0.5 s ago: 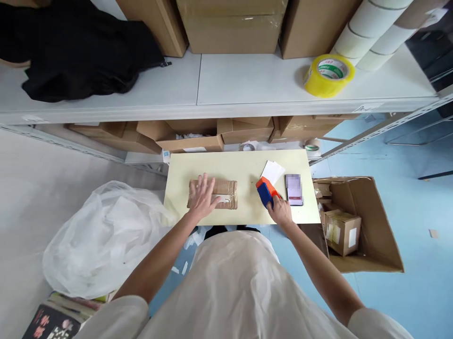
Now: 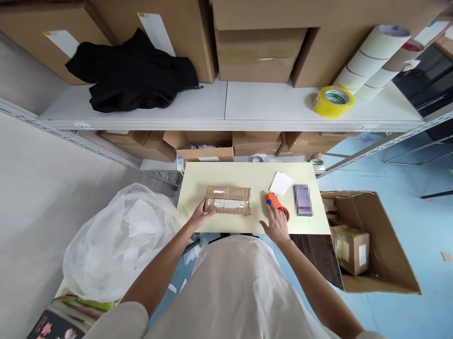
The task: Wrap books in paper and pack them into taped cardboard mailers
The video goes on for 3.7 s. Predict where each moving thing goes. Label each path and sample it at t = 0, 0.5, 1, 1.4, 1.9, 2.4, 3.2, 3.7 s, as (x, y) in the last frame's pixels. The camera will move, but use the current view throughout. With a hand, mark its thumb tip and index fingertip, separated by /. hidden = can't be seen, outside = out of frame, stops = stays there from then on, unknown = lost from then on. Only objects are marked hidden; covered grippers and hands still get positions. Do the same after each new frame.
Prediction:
blue and orange tape dispenser: (276, 204) (276, 204) (276, 204) (277, 208) (275, 204) (275, 203) (272, 208) (269, 212)
left hand: (215, 209)/(213, 197) (210, 191)/(210, 191) (216, 194)/(211, 180) (239, 206)/(246, 184) (271, 185)/(267, 187) (276, 186)/(272, 191) (269, 191)/(264, 193) (258, 191)/(255, 188)

